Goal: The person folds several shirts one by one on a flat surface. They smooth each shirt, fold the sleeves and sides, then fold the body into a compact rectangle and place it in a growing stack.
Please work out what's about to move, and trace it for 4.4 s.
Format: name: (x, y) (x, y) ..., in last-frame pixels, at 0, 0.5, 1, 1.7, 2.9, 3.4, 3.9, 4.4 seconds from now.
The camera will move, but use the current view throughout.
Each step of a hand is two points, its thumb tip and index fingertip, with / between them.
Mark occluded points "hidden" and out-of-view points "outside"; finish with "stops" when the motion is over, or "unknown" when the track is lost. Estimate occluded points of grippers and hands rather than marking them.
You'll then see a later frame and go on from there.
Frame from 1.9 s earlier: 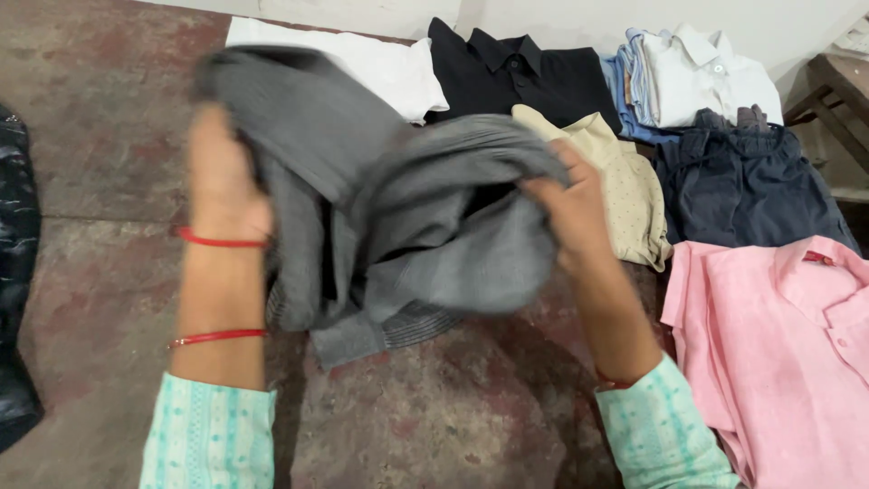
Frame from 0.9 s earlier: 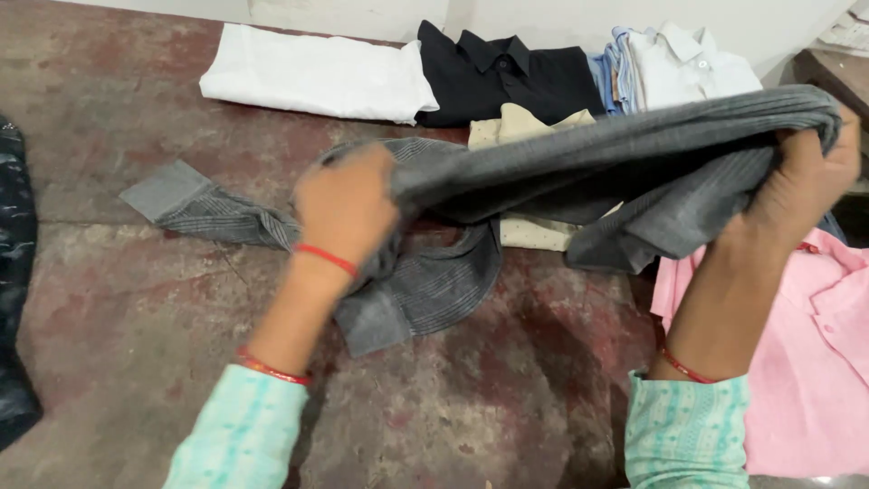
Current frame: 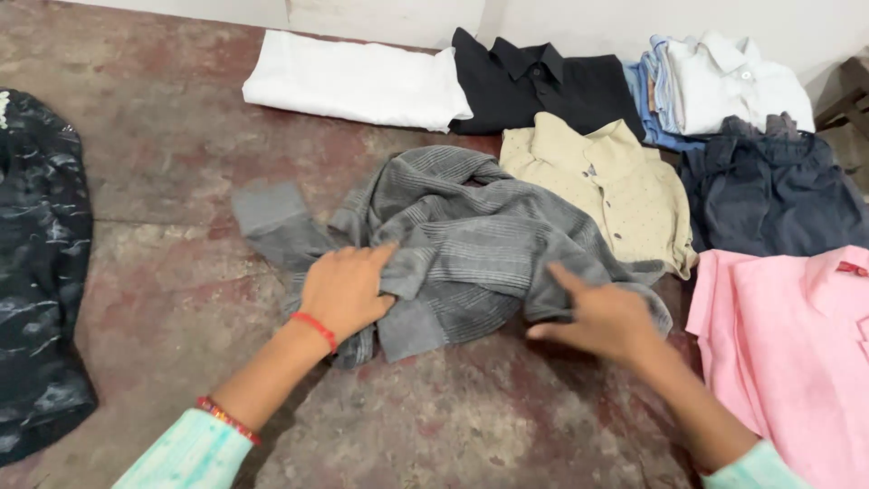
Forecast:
gray striped long-sleeve shirt: (455, 251) (388, 279) (327, 62) (371, 307) (377, 326) (377, 321) (379, 322) (358, 312)
left hand: (393, 304)/(391, 244) (213, 265)/(205, 236) unknown
right hand: (545, 332)/(560, 263) (535, 230)/(542, 218) (608, 113)/(604, 87) (636, 342)/(611, 297) (435, 255)/(431, 226) (438, 254)/(434, 226) stops

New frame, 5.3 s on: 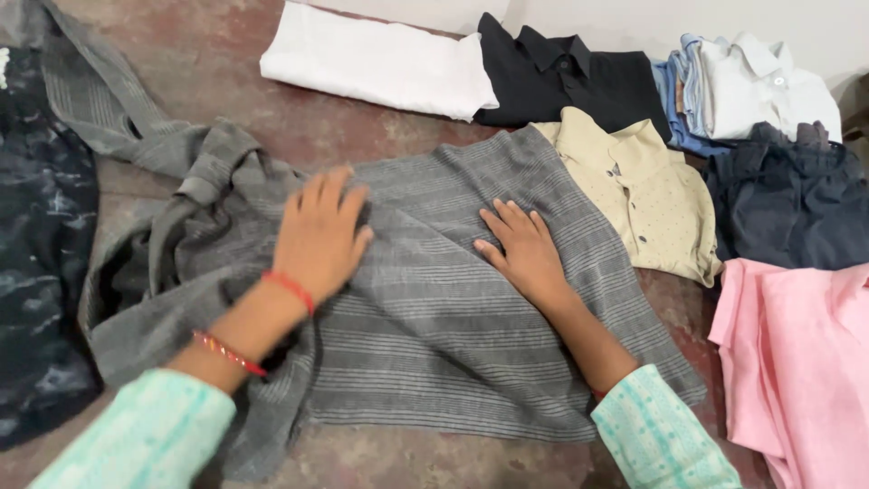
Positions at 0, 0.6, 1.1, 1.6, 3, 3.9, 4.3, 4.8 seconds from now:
gray striped long-sleeve shirt: (380, 292) (343, 295) (364, 305) (349, 251) (361, 259) (359, 240) (357, 235) (337, 247)
left hand: (362, 233)/(352, 186) (231, 340)/(210, 316) (247, 168)/(237, 153) (352, 250)/(333, 200) (226, 389)/(247, 363) (367, 337)/(387, 296) (378, 340)/(400, 305) (153, 406)/(151, 302)
right hand: (478, 245)/(485, 211) (490, 235)/(499, 206) (476, 152)/(480, 160) (442, 221)/(449, 174) (647, 380)/(625, 361) (587, 328)/(566, 289) (615, 320)/(593, 293) (600, 301)/(577, 273)

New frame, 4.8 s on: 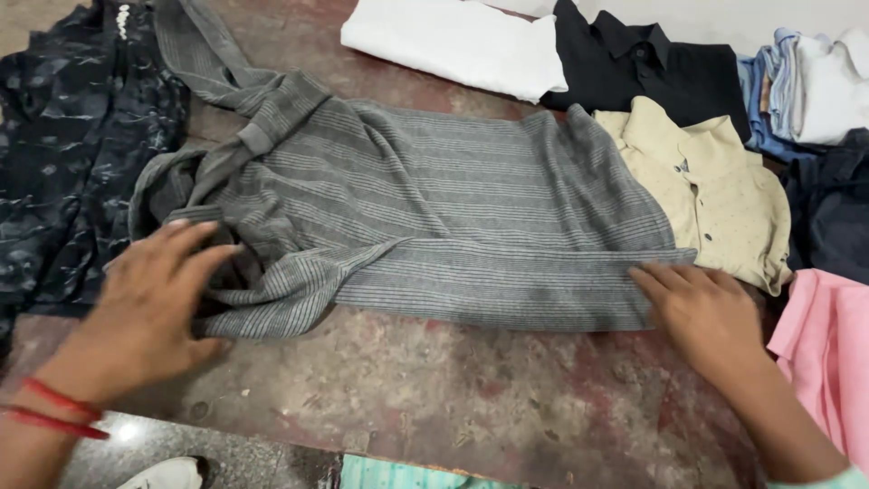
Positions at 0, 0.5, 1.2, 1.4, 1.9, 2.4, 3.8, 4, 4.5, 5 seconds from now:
gray striped long-sleeve shirt: (401, 217) (418, 214) (402, 222) (406, 229) (403, 227) (419, 225) (414, 232) (411, 232) (413, 224) (418, 235)
left hand: (228, 342)/(237, 248) (235, 178)/(213, 187) (222, 271)/(225, 235) (168, 266)/(176, 238) (221, 242)/(211, 211) (206, 262)/(217, 230) (356, 222)/(356, 205) (347, 209)/(345, 201) (337, 184)/(328, 176) (456, 278)/(450, 220)
right hand: (658, 302)/(636, 270) (385, 324)/(367, 241) (431, 133)/(399, 76) (463, 117)/(411, 50) (454, 152)/(431, 90) (610, 142)/(595, 114) (603, 358)/(596, 322) (625, 347)/(615, 321) (616, 338)/(619, 319) (556, 324)/(554, 263)

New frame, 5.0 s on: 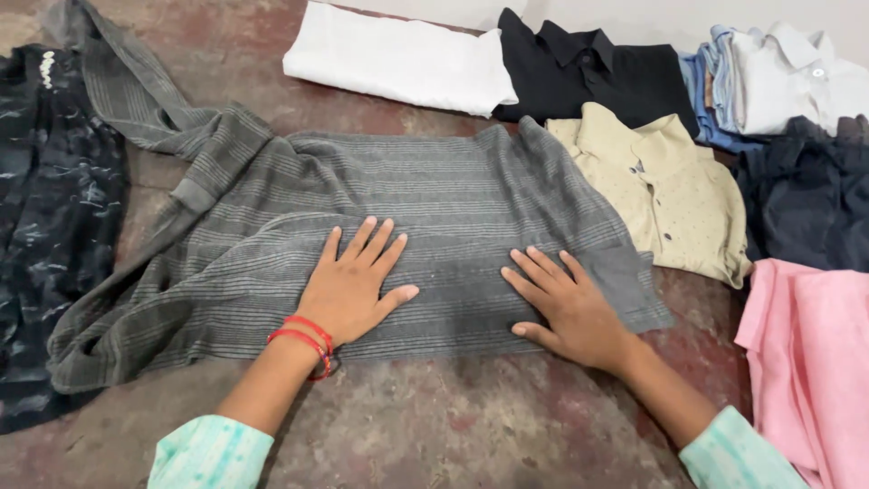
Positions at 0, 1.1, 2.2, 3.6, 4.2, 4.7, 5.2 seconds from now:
gray striped long-sleeve shirt: (373, 251) (363, 245) (382, 315) (403, 348) (401, 337) (401, 332) (386, 332)
left hand: (416, 292)/(406, 233) (337, 371)/(352, 308) (316, 224)/(322, 193) (332, 251)/(335, 235) (344, 253)/(331, 244) (345, 220)/(328, 224) (167, 192)/(142, 191)
right hand: (519, 328)/(513, 267) (625, 329)/(604, 297) (554, 214)/(538, 180) (582, 236)/(579, 215) (620, 218)/(625, 216) (602, 220)/(614, 217) (543, 210)/(550, 186)

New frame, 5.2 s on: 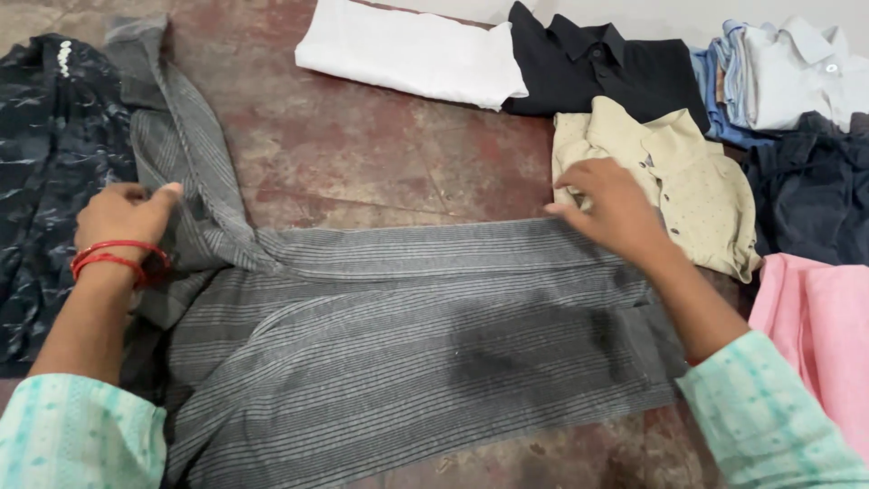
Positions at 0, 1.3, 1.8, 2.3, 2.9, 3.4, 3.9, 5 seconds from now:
gray striped long-sleeve shirt: (394, 333) (379, 328) (379, 350) (380, 351) (383, 348) (381, 349) (390, 343) (380, 351)
left hand: (173, 194)/(148, 193) (241, 275)/(241, 208) (111, 246)/(138, 235) (158, 310)/(155, 236) (169, 255)/(122, 201) (156, 294)/(136, 242) (107, 249)/(95, 209) (73, 291)/(80, 287)
right hand: (554, 211)/(562, 186) (491, 75)/(503, 71) (486, 275)/(524, 293) (308, 320)/(306, 247) (266, 359)/(249, 325) (312, 350)/(289, 307) (349, 288)/(341, 265) (395, 320)/(395, 320)

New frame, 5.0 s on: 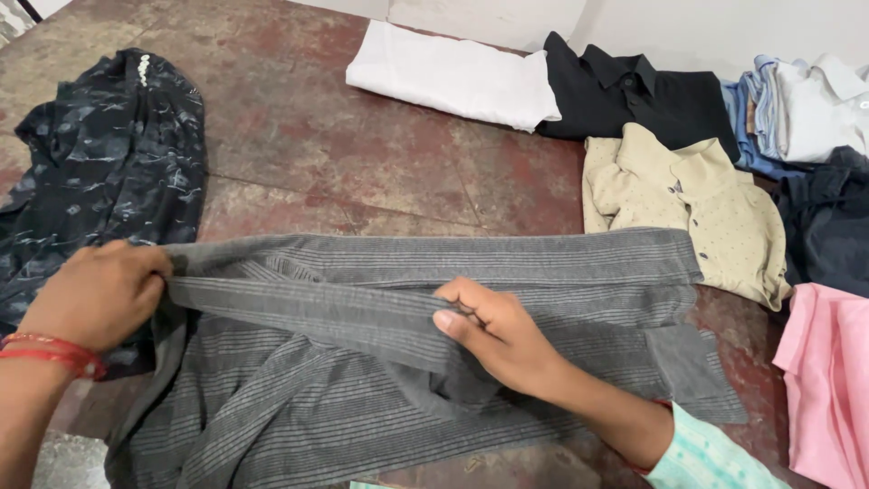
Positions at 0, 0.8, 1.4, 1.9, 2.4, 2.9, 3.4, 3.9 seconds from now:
gray striped long-sleeve shirt: (421, 346) (419, 345) (413, 339) (424, 344) (426, 348) (421, 350) (444, 350) (461, 341)
left hand: (157, 273)/(161, 271) (361, 293)/(348, 245) (332, 263)/(330, 240) (319, 240)/(309, 240) (312, 254)/(297, 242) (323, 247)/(316, 239) (515, 364)/(527, 321) (640, 258)/(661, 229)
right hand: (441, 315)/(439, 316) (455, 266)/(451, 270) (604, 252)/(616, 241) (343, 358)/(343, 336) (374, 392)/(364, 354) (606, 270)/(612, 250) (651, 281)/(668, 257) (682, 369)/(719, 346)

